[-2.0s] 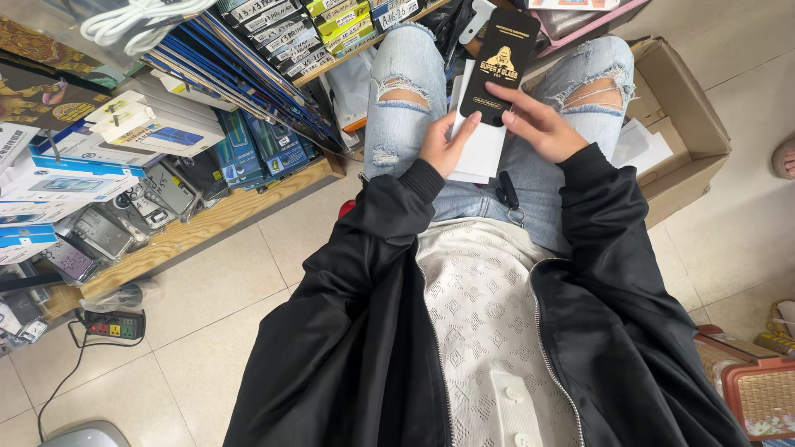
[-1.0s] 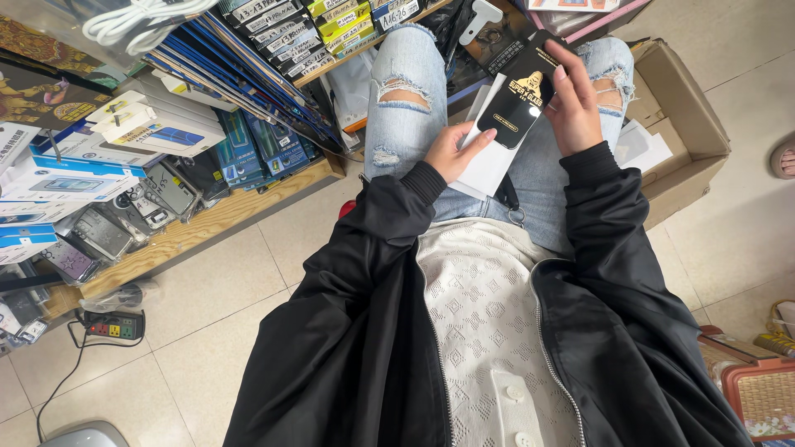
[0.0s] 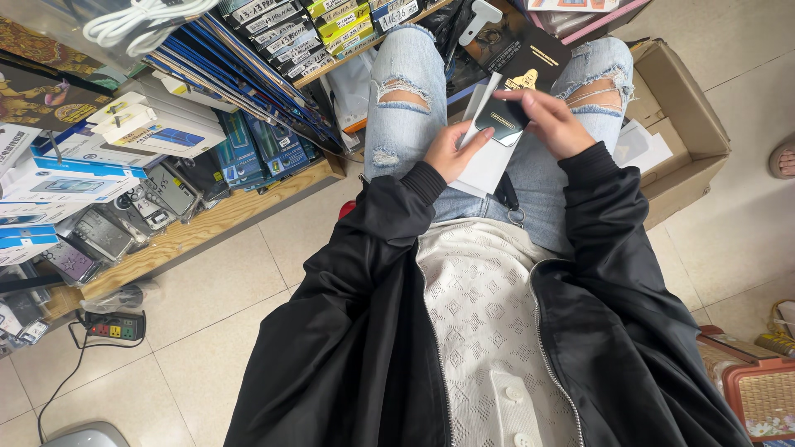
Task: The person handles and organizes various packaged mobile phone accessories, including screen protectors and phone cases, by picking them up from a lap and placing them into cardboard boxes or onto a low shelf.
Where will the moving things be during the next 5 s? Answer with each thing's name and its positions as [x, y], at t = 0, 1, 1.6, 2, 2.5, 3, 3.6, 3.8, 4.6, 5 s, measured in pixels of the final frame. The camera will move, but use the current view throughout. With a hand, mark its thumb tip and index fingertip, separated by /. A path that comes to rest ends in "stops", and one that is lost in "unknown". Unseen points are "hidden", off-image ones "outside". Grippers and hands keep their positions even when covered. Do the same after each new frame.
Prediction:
black screen protector with gold logo: [522, 84] [503, 70] [519, 83] [502, 69] [488, 62] [516, 78] [519, 84] [513, 79] [519, 84] [505, 71]
white paper sleeve: [487, 156] [482, 142] [487, 154] [481, 142] [478, 137] [485, 150] [486, 155] [484, 151] [486, 156] [483, 143]
white paper sleeve: [473, 104] [458, 97] [471, 102] [457, 97] [462, 99] [468, 101] [471, 103] [465, 102] [471, 102] [459, 97]
left hand: [498, 125]/[493, 140] [479, 120]/[473, 136] [488, 129]/[492, 135] [477, 118]/[483, 120] [476, 108]/[478, 121] [486, 126]/[491, 128] [489, 129]/[495, 132] [485, 127]/[490, 131] [489, 130]/[497, 128] [480, 120]/[485, 122]
right hand: [524, 95]/[498, 91] [505, 120]/[481, 99] [573, 62]/[554, 43] [530, 88]/[514, 65] [501, 121]/[485, 111] [538, 81]/[527, 64] [515, 100]/[511, 60] [499, 122]/[483, 90] [556, 68]/[550, 39] [532, 86]/[509, 67]

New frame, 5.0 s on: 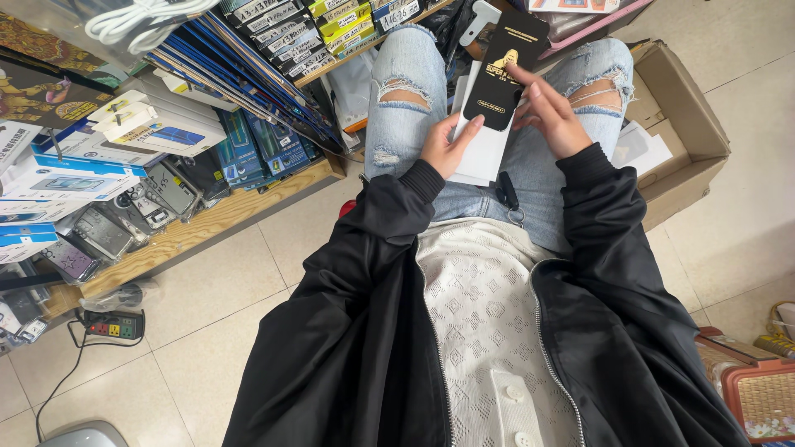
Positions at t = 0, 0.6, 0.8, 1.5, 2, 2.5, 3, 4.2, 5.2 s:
black screen protector with gold logo: [506, 71] [498, 64] [503, 69] [522, 85] [511, 75] [513, 76] [527, 96] [503, 69] [524, 87]
white paper sleeve: [483, 143] [481, 140] [482, 142] [487, 156] [483, 147] [484, 149] [489, 162] [482, 143] [483, 150]
white paper sleeve: [460, 97] [455, 96] [458, 96] [473, 104] [463, 98] [465, 100] [480, 107] [459, 97] [467, 101]
left hand: [480, 120]/[486, 122] [482, 114]/[482, 126] [487, 116]/[484, 132] [490, 132]/[492, 141] [483, 123]/[490, 125] [487, 123]/[485, 136] [495, 137]/[490, 151] [486, 118]/[488, 124] [493, 135]/[495, 123]
right hand: [532, 87]/[510, 67] [512, 105]/[489, 119] [533, 86]/[504, 105] [573, 61]/[563, 36] [508, 114]/[493, 84] [506, 111]/[487, 102] [562, 68]/[554, 41] [518, 107]/[496, 92] [536, 86]/[530, 73]

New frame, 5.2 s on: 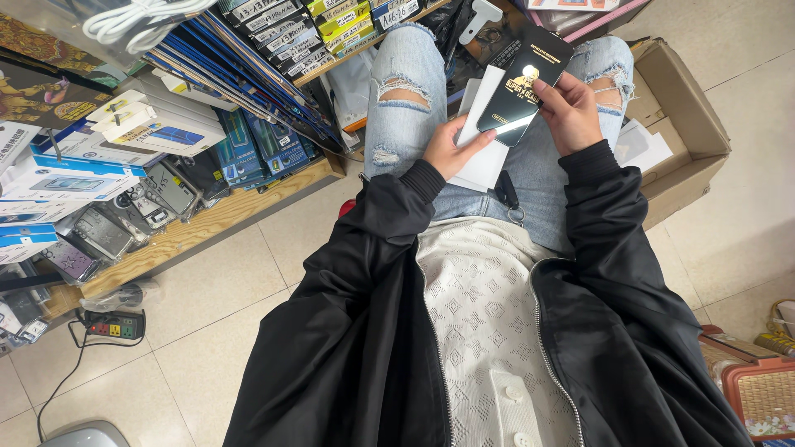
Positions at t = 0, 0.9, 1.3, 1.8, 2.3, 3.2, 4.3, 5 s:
black screen protector with gold logo: [524, 86] [563, 62] [561, 57] [554, 62] [529, 79] [508, 99] hidden hidden
white paper sleeve: [483, 149] [487, 154] [492, 157] [491, 161] [488, 160] [487, 160] [494, 139] [558, 62]
white paper sleeve: [467, 99] [470, 96] [475, 96] [475, 99] [472, 100] [468, 98] [464, 99] [471, 126]
left hand: [493, 134]/[495, 121] [485, 122]/[489, 122] [490, 126]/[487, 136] [491, 129]/[495, 133] [487, 121]/[467, 141] [483, 119]/[464, 139] [480, 117]/[482, 129] [479, 114]/[488, 118]
right hand: [535, 84]/[529, 71] [575, 62]/[570, 50] [575, 59]/[575, 43] [566, 63]/[572, 57] [538, 79]/[535, 63] [531, 83]/[524, 81] [517, 103]/[519, 106] [561, 84]/[555, 72]

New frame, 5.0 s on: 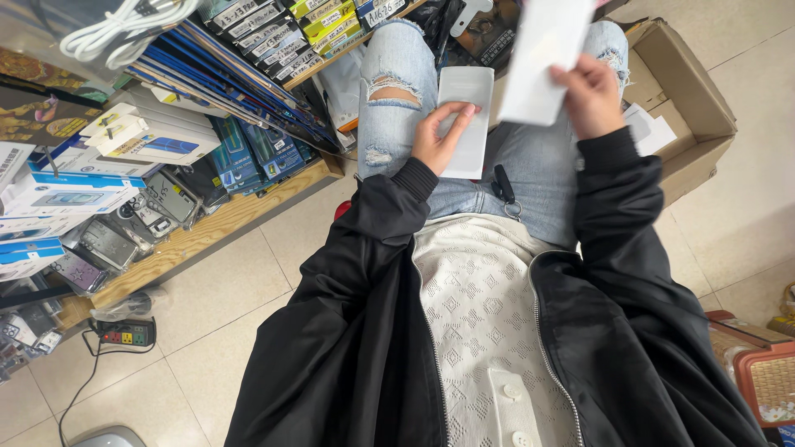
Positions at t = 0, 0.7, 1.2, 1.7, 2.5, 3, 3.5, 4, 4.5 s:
white paper sleeve: [547, 52] [677, 154] [639, 149] [634, 131] stops
white paper sleeve: [462, 122] [476, 124] [490, 119] [498, 116] [478, 129] [479, 132] [482, 137] [474, 132] [480, 161]
black screen protector with gold logo: hidden hidden hidden hidden hidden [504, 81] [520, 67] [584, 48] [510, 90]
left hand: [470, 110]/[479, 113] [479, 113]/[485, 118] [496, 111]/[502, 115] [501, 106]/[507, 114] [487, 124]/[489, 121] [485, 134]/[495, 119] [482, 135]/[489, 115] [468, 129]/[483, 125] [486, 135]/[491, 137]
right hand: [552, 74]/[546, 62] [659, 158]/[660, 160] [627, 160]/[630, 163] [620, 163]/[613, 165] [513, 68]/[508, 72] [514, 77]/[511, 79] [533, 66]/[535, 71] [638, 38]/[642, 37] [556, 55]/[549, 59]

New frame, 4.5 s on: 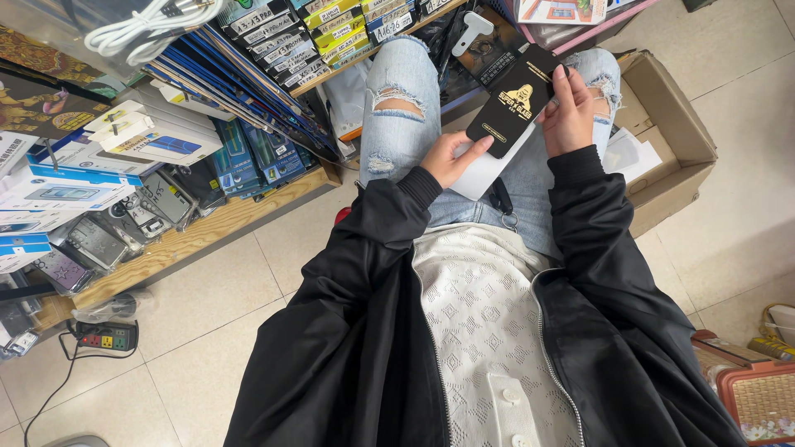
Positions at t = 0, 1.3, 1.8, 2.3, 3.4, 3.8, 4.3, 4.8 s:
white paper sleeve: [482, 166] [472, 151] [479, 166] [475, 155] [478, 165] [474, 156] [476, 160] [478, 169]
black screen protector with gold logo: [513, 101] [483, 73] [508, 92] [495, 80] [505, 92] [496, 83] [502, 88] [511, 98]
left hand: [488, 141]/[493, 145] [471, 117]/[478, 117] [483, 136]/[490, 140] [475, 126]/[483, 122] [483, 135]/[488, 141] [476, 128]/[482, 125] [482, 128]/[487, 131] [487, 141]/[491, 141]
right hand: [557, 69]/[550, 73] [498, 118]/[481, 95] [553, 74]/[551, 40] [512, 103]/[485, 87] [539, 78]/[534, 43] [499, 115]/[485, 83] [502, 112]/[483, 105] [540, 81]/[539, 43]

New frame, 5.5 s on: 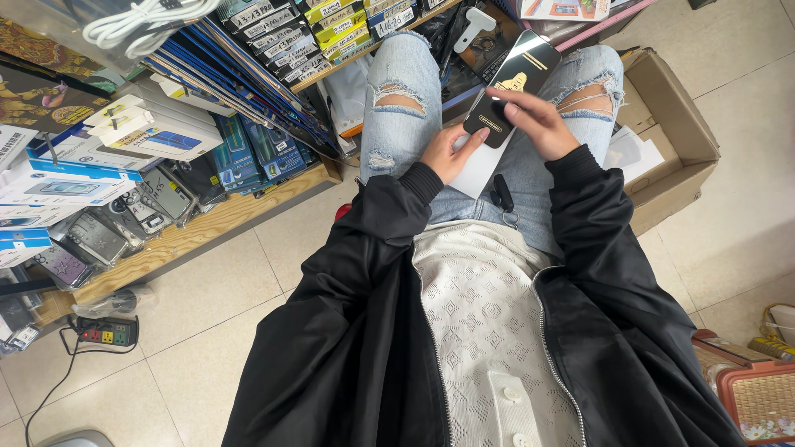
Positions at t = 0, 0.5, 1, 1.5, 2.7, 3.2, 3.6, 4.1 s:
black screen protector with gold logo: [511, 88] [514, 99] [496, 77] [494, 75] [498, 77] [510, 89] [505, 85] [498, 83]
left hand: [487, 132]/[489, 136] [489, 139]/[493, 140] [477, 123]/[482, 124] [475, 121]/[481, 121] [478, 121]/[482, 123] [485, 133]/[492, 133] [485, 128]/[490, 128] [489, 128]/[486, 134]
right hand: [506, 108]/[489, 93] [542, 77]/[542, 41] [499, 115]/[481, 92] [516, 97]/[495, 94] [501, 115]/[482, 106] [534, 82]/[543, 40] [502, 113]/[486, 86] [492, 124]/[466, 120]

